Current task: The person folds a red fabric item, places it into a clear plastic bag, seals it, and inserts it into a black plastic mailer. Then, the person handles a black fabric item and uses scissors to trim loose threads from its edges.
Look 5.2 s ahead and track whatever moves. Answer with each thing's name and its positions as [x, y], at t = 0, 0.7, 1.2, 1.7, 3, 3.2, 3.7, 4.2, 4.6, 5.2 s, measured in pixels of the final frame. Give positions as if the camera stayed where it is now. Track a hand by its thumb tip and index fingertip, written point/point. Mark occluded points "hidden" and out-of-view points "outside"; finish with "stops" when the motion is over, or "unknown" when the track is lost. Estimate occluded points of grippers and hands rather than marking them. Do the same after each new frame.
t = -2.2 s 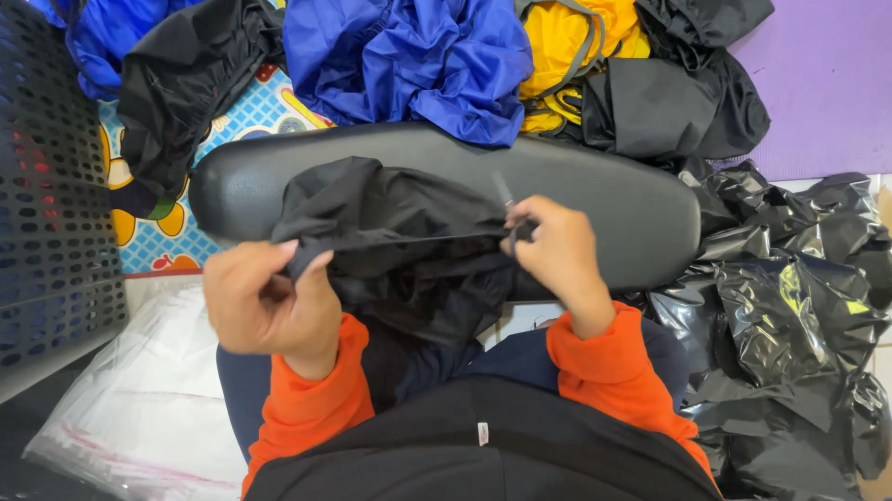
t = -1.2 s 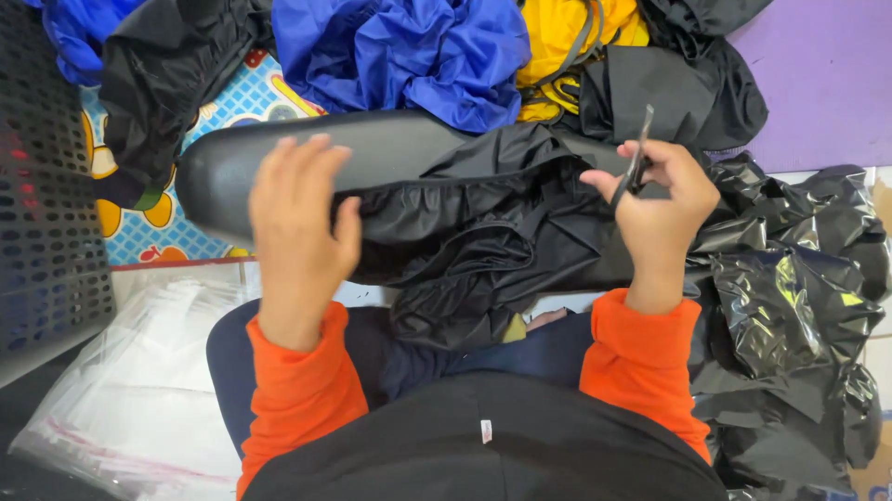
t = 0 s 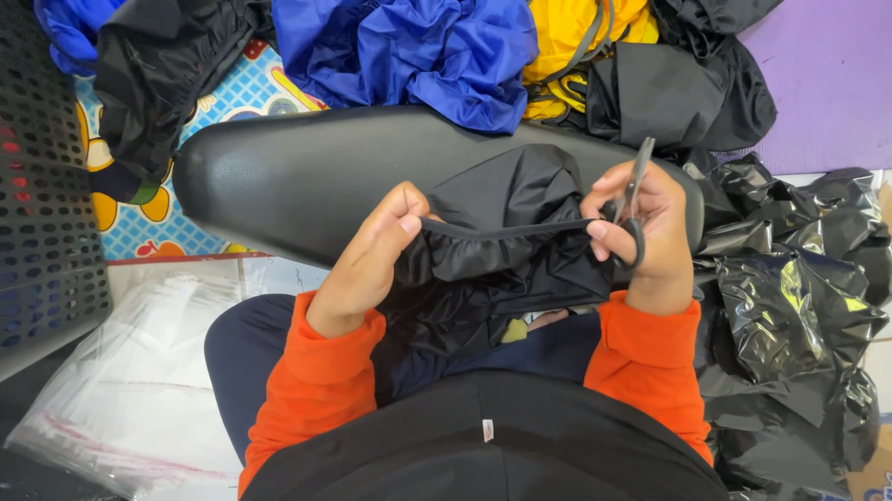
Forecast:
black fabric cover with elastic edge: [495, 239] [513, 240] [518, 236] [518, 236] [476, 185] [473, 223] [474, 274] [488, 251] [478, 249] [472, 244]
black-handled scissors: [630, 202] [682, 205] [689, 197] [695, 197] [586, 257] [590, 251] [570, 277] [593, 238] [571, 292] [530, 277]
left hand: [416, 209]/[415, 231] [455, 279]/[417, 273] [450, 275]/[429, 259] [409, 283]/[415, 279] [496, 263]/[509, 217] [490, 258]/[494, 244] [462, 277]/[440, 285] [497, 284]/[450, 296] [484, 266]/[437, 290] [480, 266]/[434, 293]
right hand: [593, 225]/[605, 184] [645, 225]/[668, 187] [660, 202]/[687, 171] [669, 206]/[689, 172] [534, 268]/[558, 245] [534, 245]/[566, 238] [520, 286]/[546, 266] [548, 256]/[574, 235] [519, 327]/[568, 269] [515, 272]/[542, 259]

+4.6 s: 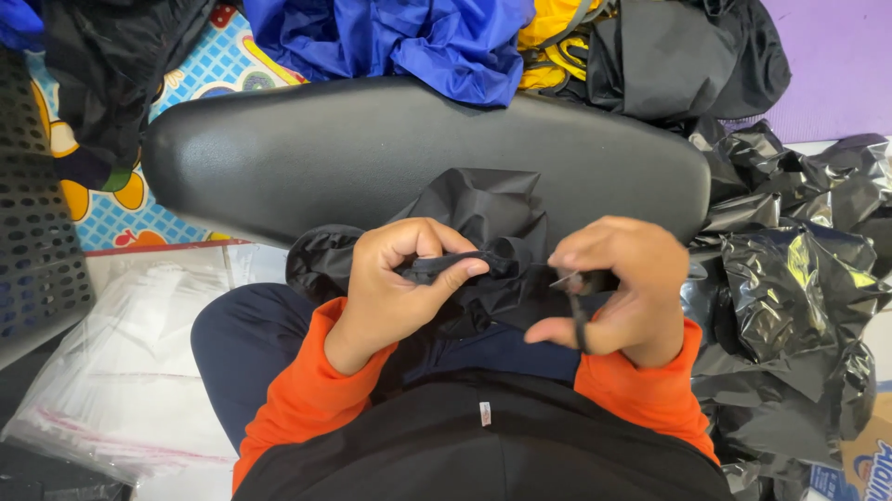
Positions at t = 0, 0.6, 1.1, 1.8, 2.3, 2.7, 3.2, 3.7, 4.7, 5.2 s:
black fabric cover with elastic edge: [474, 244] [467, 240] [471, 241] [479, 239] [476, 243] [477, 244] [477, 247] [461, 258] [378, 150] [251, 130]
black-handled scissors: [576, 289] [531, 273] [528, 280] [532, 279] [527, 282] [524, 282] [600, 270] [555, 263] [798, 183] [515, 219]
left hand: [481, 262]/[430, 290] [476, 264]/[427, 295] [483, 275]/[435, 299] [487, 274]/[435, 298] [487, 279]/[440, 303] [486, 280]/[435, 305] [483, 279]/[430, 306] [438, 234]/[390, 274] [156, 226]/[131, 269] [280, 241]/[254, 308]
right hand: [519, 327]/[572, 265] [514, 266]/[544, 254] [535, 264]/[533, 266] [558, 260]/[534, 264] [499, 285]/[535, 269] [500, 281]/[532, 267] [533, 302]/[583, 246] [532, 282]/[537, 252] [776, 151]/[792, 171] [513, 269]/[531, 195]

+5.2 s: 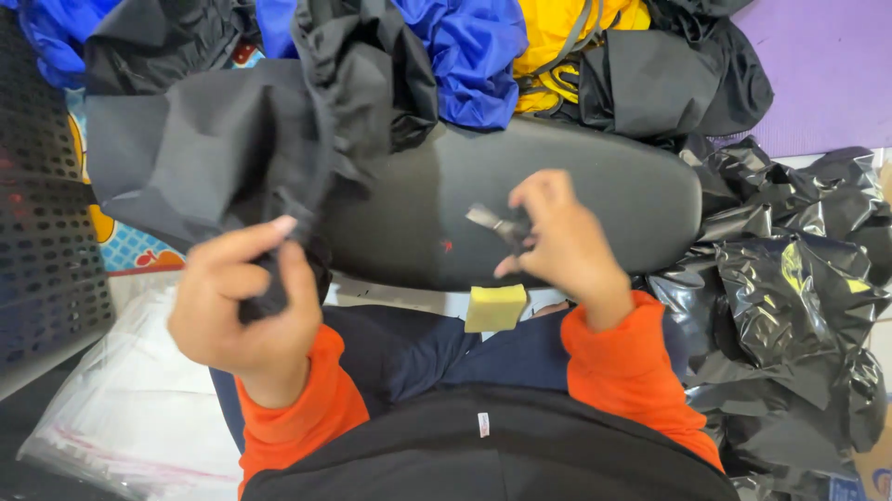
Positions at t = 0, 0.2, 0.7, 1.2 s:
black fabric cover with elastic edge: [265, 146] [281, 172] [363, 253] [391, 288]
black-handled scissors: [505, 228] [464, 259] hidden hidden
left hand: [288, 242]/[264, 297] [354, 294]/[323, 346] [396, 394]/[359, 442] [357, 372]/[305, 427]
right hand: [505, 275]/[518, 206] [468, 292]/[476, 241] [460, 321]/[457, 303] [493, 437]/[495, 420]

